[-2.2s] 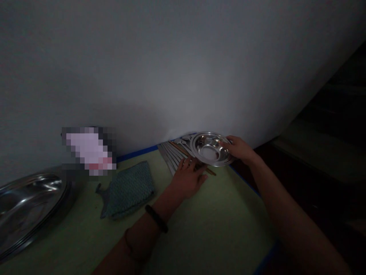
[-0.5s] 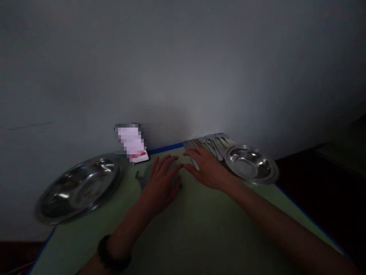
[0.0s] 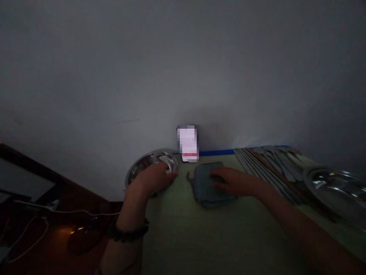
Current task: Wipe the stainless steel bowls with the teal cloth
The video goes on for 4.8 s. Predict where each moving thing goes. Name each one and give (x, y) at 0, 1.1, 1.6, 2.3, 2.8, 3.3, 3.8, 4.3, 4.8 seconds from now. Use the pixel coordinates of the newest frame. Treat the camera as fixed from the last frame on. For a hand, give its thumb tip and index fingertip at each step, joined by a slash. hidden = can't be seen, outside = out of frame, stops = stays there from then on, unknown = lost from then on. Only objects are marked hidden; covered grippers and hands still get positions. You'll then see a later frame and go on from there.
stainless steel bowl: (151, 168) (205, 150) (215, 156) (219, 191) (224, 192) (225, 194) (222, 195) (228, 198) (239, 192)
teal cloth: (210, 185) (210, 185) (210, 185) (251, 145) (250, 129) (231, 171) (212, 165) (246, 158) (287, 169)
left hand: (177, 172)/(172, 174) (194, 171)/(205, 172) (188, 161)/(180, 142) (195, 186)/(190, 172) (200, 184)/(197, 172) (203, 185)/(198, 170) (201, 189)/(198, 169) (204, 191)/(202, 171) (251, 165)/(253, 150)
right hand: (214, 184)/(208, 178) (223, 149)/(218, 153) (246, 129)/(232, 144) (250, 136)/(245, 138) (257, 124)/(266, 117) (228, 161)/(221, 146) (218, 172)/(217, 161) (241, 139)/(240, 144) (274, 115)/(252, 127)

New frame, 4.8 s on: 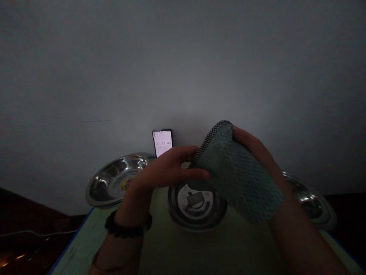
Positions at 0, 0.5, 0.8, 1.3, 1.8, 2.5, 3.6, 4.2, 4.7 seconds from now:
teal cloth: hidden (236, 182) (203, 157) (191, 151) (193, 153) (200, 154) hidden (206, 149) (197, 184)
left hand: (207, 172)/(212, 157) (215, 189)/(223, 173) (195, 150)/(196, 145) (174, 129)/(177, 136) (179, 138)/(180, 143) (190, 146)/(185, 155) (189, 128)/(177, 127) (197, 149)/(202, 150) (182, 175)/(184, 173)
right hand: (227, 127)/(213, 137) (214, 131)/(205, 137) (231, 118)/(219, 127) (206, 148)/(203, 153) (216, 157)/(205, 150) (220, 142)/(223, 148) (205, 168)/(192, 150) (223, 122)/(207, 125) (204, 167)/(205, 162)

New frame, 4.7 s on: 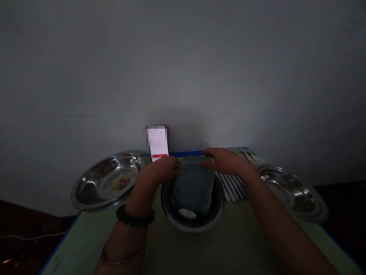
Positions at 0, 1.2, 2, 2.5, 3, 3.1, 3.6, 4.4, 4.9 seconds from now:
stainless steel bowl: (192, 202) (191, 125) (194, 201) (185, 131) (187, 162) (185, 169) (184, 172) (182, 184) (186, 139)
teal cloth: (194, 185) (193, 144) (200, 180) (202, 145) (204, 161) (206, 165) (204, 168) (213, 183) (206, 150)
left hand: (178, 174)/(180, 172) (170, 129)/(164, 139) (178, 173)/(178, 182) (163, 131)/(160, 147) (181, 143)/(174, 144) (186, 144)/(174, 149) (178, 138)/(168, 148) (181, 150)/(168, 159) (167, 128)/(164, 137)
right hand: (201, 165)/(202, 160) (194, 145)/(193, 138) (184, 166)/(186, 158) (214, 124)/(217, 127) (207, 141)/(204, 143) (205, 143)/(200, 144) (204, 136)/(208, 134) (202, 151)/(210, 151) (211, 130)/(212, 133)

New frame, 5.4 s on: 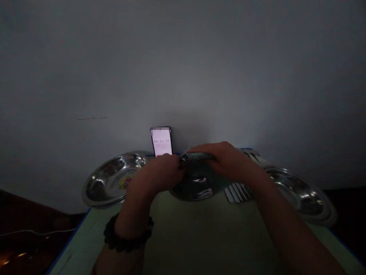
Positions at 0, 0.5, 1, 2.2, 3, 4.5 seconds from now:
stainless steel bowl: (196, 177) (193, 151) (200, 122) (187, 196) (191, 201) (196, 153)
teal cloth: (207, 171) (203, 149) (209, 139) (201, 189) (199, 184) (212, 151)
left hand: (185, 168)/(183, 170) (177, 146)/(176, 154) (189, 138)/(187, 140) (187, 168)/(180, 175) (184, 166)/(175, 175) (185, 145)/(188, 148)
right hand: (208, 157)/(189, 154) (208, 135)/(209, 142) (212, 135)/(211, 130) (193, 168)/(189, 167) (191, 160)/(193, 157) (214, 142)/(215, 146)

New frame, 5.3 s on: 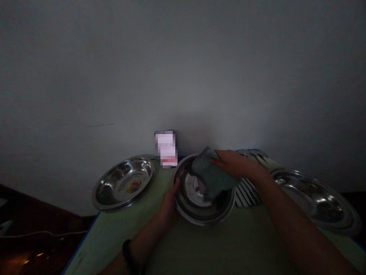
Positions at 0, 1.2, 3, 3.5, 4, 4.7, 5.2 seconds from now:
stainless steel bowl: (203, 189) (198, 184) (203, 183) hidden hidden (193, 184) (200, 188)
teal cloth: (213, 174) (225, 136) (199, 177) (192, 199) (217, 189) (207, 172) (221, 172)
left hand: (182, 179)/(191, 179) (176, 176)/(186, 173) (174, 176)/(186, 172) unknown
right hand: (210, 160)/(211, 164) (231, 125)/(232, 120) (177, 195)/(182, 177) (186, 242)/(180, 209) (227, 205)/(222, 199) (208, 167)/(210, 161) (214, 162)/(218, 161)

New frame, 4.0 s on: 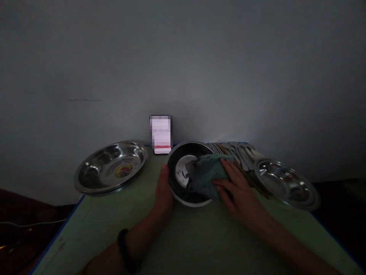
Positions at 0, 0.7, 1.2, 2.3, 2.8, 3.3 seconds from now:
stainless steel bowl: hidden (188, 169) (195, 174) hidden (203, 187) (203, 186)
teal cloth: (210, 175) (201, 160) (216, 159) (208, 152) (208, 151) (211, 149)
right hand: (219, 189)/(214, 185) (202, 155)/(205, 150) (210, 150)/(213, 150) (215, 164)/(203, 143) (215, 158)/(204, 150) (223, 154)/(219, 151)

